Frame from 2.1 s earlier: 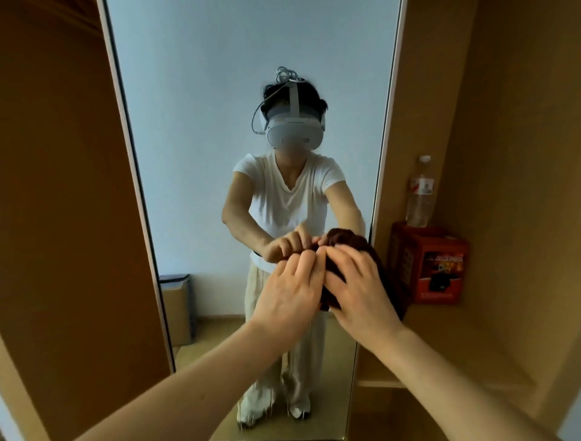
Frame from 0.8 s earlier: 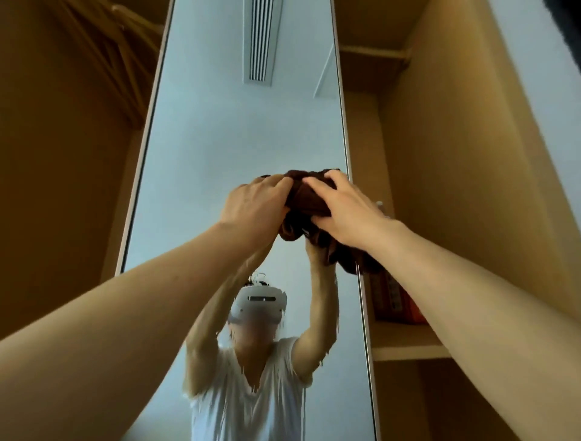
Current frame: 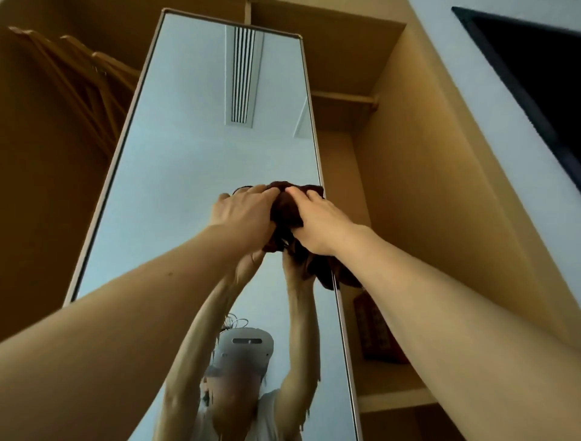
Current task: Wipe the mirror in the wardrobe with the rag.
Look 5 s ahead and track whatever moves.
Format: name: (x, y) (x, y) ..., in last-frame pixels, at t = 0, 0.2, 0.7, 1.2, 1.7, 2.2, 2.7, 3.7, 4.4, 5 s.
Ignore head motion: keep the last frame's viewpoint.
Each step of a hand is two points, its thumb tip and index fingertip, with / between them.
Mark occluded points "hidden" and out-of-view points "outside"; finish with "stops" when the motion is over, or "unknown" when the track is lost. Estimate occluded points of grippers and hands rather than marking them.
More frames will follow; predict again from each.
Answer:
dark brown rag: (290, 221) (292, 257) (294, 218) (294, 214) (291, 324) (273, 333) (260, 259) (267, 325) (294, 290) (300, 329)
left hand: (272, 215)/(279, 195) (275, 266)/(283, 233) (274, 215)/(275, 196) (277, 213)/(277, 186) (261, 341)/(270, 301) (241, 364)/(249, 312) (232, 273)/(237, 240) (227, 351)/(234, 305) (259, 303)/(273, 267) (265, 358)/(276, 307)
right hand: (292, 224)/(286, 182) (295, 269)/(290, 218) (297, 225)/(286, 181) (294, 217)/(287, 175) (296, 344)/(295, 281) (277, 368)/(272, 296) (260, 276)/(254, 224) (262, 354)/(253, 292) (281, 312)/(296, 251) (281, 376)/(298, 296)

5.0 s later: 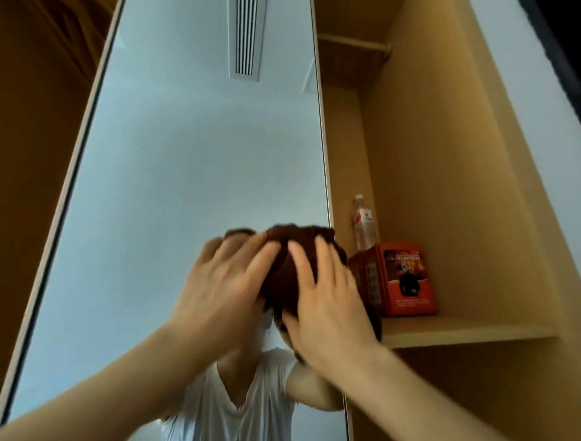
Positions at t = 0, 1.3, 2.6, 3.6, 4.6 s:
dark brown rag: (292, 270) (261, 195) (205, 283) (152, 200) (92, 350)
left hand: (255, 296)/(268, 249) (229, 204)/(238, 170) (163, 336)/(159, 274) (25, 246)/(58, 280) (53, 262)/(72, 284)
right hand: (272, 314)/(292, 238) (250, 212)/(254, 157) (175, 334)/(175, 270) (141, 220)/(125, 149) (43, 419)/(27, 345)

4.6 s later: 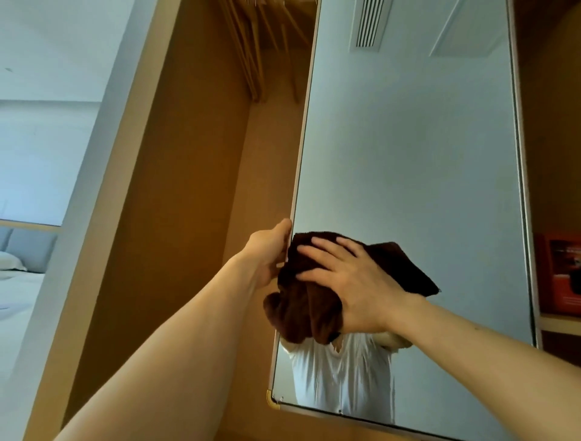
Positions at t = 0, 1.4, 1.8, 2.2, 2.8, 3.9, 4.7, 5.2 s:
dark brown rag: (331, 284) (378, 309) (428, 257) (388, 287) (343, 292) (447, 225) (460, 279) (468, 260)
left hand: (292, 221)/(299, 238) (293, 227)/(294, 250) (296, 226)/(295, 248) (293, 226)/(294, 248) (294, 225)/(292, 246) (289, 224)/(292, 251) stops
right hand: (311, 319)/(291, 273) (349, 340)/(348, 281) (395, 265)/(422, 223) (365, 314)/(361, 262) (314, 321)/(321, 266) (412, 231)/(452, 193) (427, 309)/(446, 248) (432, 276)/(465, 223)

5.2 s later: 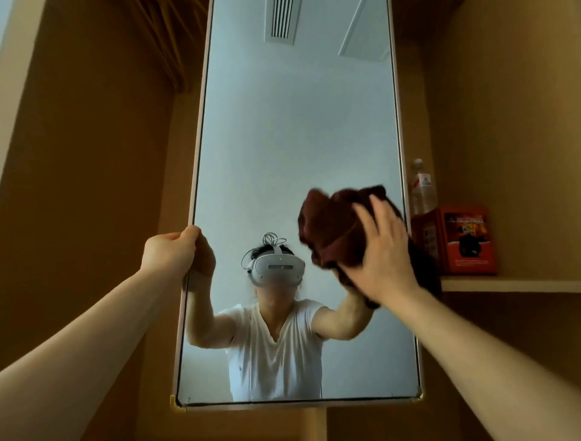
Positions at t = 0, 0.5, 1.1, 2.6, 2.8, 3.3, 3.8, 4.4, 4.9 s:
dark brown rag: (359, 238) (372, 227) (380, 214) (364, 252) (353, 296) (363, 346) (380, 381) (348, 373) (381, 265)
left hand: (194, 225)/(198, 244) (360, 250)/(357, 195) (343, 233)/(357, 193) (318, 275)/(337, 234) (311, 322)/(322, 277) (312, 371)/(324, 333) (331, 398)/(353, 360) (297, 399)/(323, 357) (338, 291)/(349, 249)
right hand: (330, 256)/(355, 205) (350, 244)/(354, 194) (359, 235)/(362, 183) (347, 272)/(350, 220) (330, 322)/(335, 264) (348, 380)/(335, 318) (352, 412)/(363, 348) (325, 414)/(331, 349) (369, 293)/(367, 238)

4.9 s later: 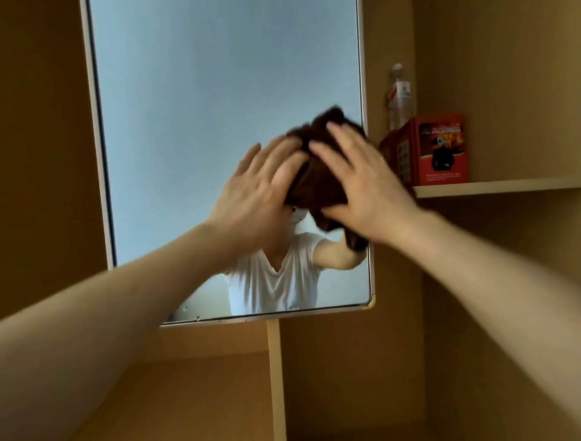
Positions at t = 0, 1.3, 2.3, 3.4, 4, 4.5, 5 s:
dark brown rag: (331, 173) (337, 277) (327, 288) (185, 294) (263, 310) (295, 306) (155, 270)
left hand: (283, 205)/(295, 157) (310, 287)/(335, 259) (101, 256)/(121, 264) (100, 244)/(135, 267) (102, 244)/(131, 276) (102, 244)/(117, 277) (96, 237)/(131, 262)
right hand: (320, 206)/(316, 143) (330, 326)/(350, 272) (338, 313)/(319, 259) (168, 311)/(148, 255) (258, 331)/(240, 308) (303, 332)/(281, 307) (141, 287)/(114, 260)

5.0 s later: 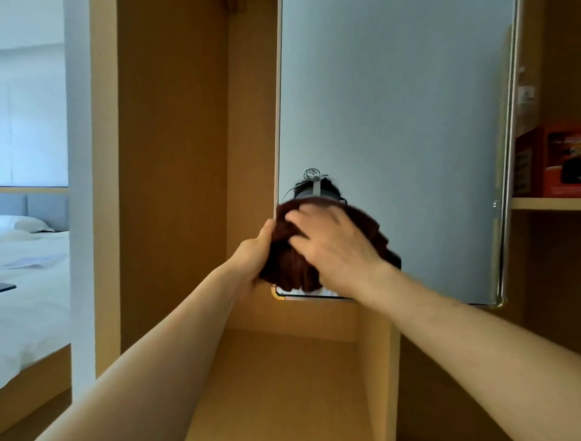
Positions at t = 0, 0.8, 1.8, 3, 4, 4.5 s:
dark brown rag: (320, 247) (322, 313) (320, 292) (322, 200) (320, 196) (365, 151)
left hand: (273, 218)/(284, 240) (273, 220)/(281, 251) (274, 220)/(281, 252) (253, 216)/(284, 243) (257, 216)/(282, 243) (274, 219)/(281, 249)
right hand: (311, 258)/(290, 236) (311, 328)/(287, 307) (310, 300)/(285, 280) (315, 208)/(284, 187) (306, 215)/(287, 184) (351, 160)/(349, 124)

